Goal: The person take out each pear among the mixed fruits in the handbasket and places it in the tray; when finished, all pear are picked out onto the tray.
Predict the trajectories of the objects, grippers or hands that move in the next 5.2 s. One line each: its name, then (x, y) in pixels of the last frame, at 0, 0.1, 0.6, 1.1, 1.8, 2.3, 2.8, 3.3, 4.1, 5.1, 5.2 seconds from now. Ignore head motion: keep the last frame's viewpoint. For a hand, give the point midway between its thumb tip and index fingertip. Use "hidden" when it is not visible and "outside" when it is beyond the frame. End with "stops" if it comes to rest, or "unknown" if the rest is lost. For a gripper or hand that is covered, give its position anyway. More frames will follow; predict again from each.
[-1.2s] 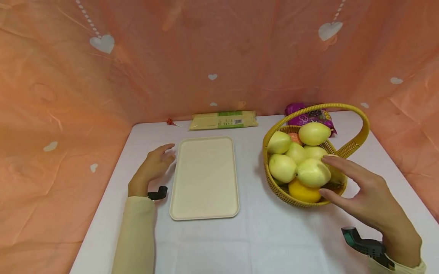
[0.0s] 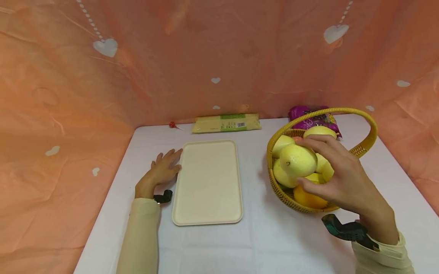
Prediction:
pale yellow pear: (298, 161) (290, 155) (240, 143) (206, 141) (198, 146) (195, 148) stops
right hand: (294, 163) (287, 158) (237, 143) (203, 140) (195, 143) (192, 146) (192, 146) (199, 160) (320, 199) (340, 174) (337, 175)

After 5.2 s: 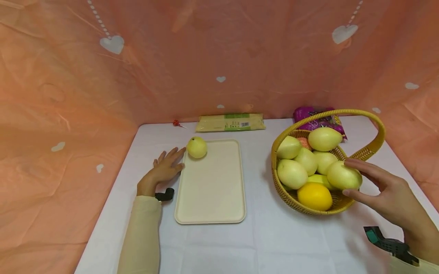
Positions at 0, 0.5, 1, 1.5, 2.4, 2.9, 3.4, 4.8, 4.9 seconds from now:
pale yellow pear: (344, 176) (344, 174) (329, 174) (336, 171) (288, 143) (241, 131) (219, 129) (217, 146) (217, 146)
right hand: (342, 177) (341, 172) (328, 174) (334, 171) (290, 143) (241, 130) (216, 126) (213, 142) (214, 141)

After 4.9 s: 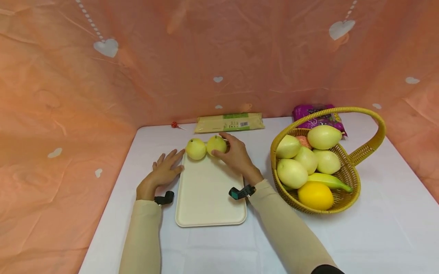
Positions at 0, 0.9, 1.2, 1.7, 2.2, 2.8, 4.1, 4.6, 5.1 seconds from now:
pale yellow pear: (292, 174) (292, 174) (292, 174) (292, 174) (292, 174) (292, 177) (293, 174) (267, 167) (226, 161)
right hand: (213, 142) (252, 184) (296, 183) (321, 179) (300, 176) (289, 175) (290, 175) (266, 167) (224, 160)

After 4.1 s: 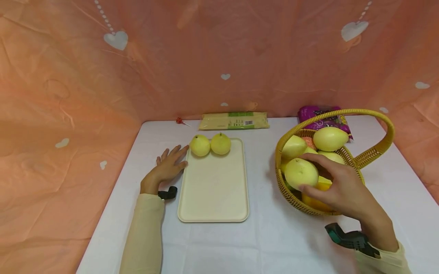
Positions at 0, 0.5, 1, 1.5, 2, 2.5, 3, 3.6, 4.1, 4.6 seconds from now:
pale yellow pear: (301, 174) (276, 165) (234, 157) (200, 152) (195, 157) (196, 162) (197, 166) stops
right hand: (295, 175) (271, 166) (230, 158) (196, 150) (190, 155) (192, 160) (193, 165) (192, 165) (193, 165) (209, 170)

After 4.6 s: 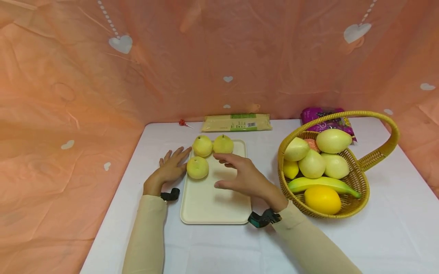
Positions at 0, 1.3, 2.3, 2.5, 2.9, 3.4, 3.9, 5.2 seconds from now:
pale yellow pear: (296, 149) (296, 149) (296, 149) (297, 149) (297, 150) (314, 154) (317, 162) (234, 158)
right hand: (212, 171) (323, 154) (294, 148) (290, 150) (292, 149) (313, 152) (316, 161) (230, 157)

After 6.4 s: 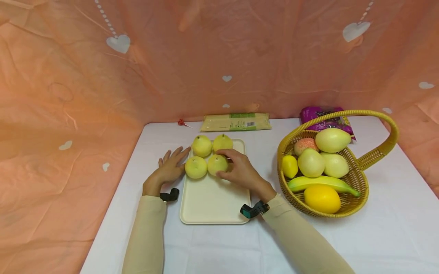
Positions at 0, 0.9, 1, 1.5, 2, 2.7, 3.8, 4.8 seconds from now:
pale yellow pear: (311, 163) (311, 163) (311, 163) (311, 163) (311, 163) (311, 164) (321, 160) (245, 171)
right hand: (213, 164) (250, 175) (264, 176) (319, 168) (324, 164) (307, 159) (319, 157) (243, 169)

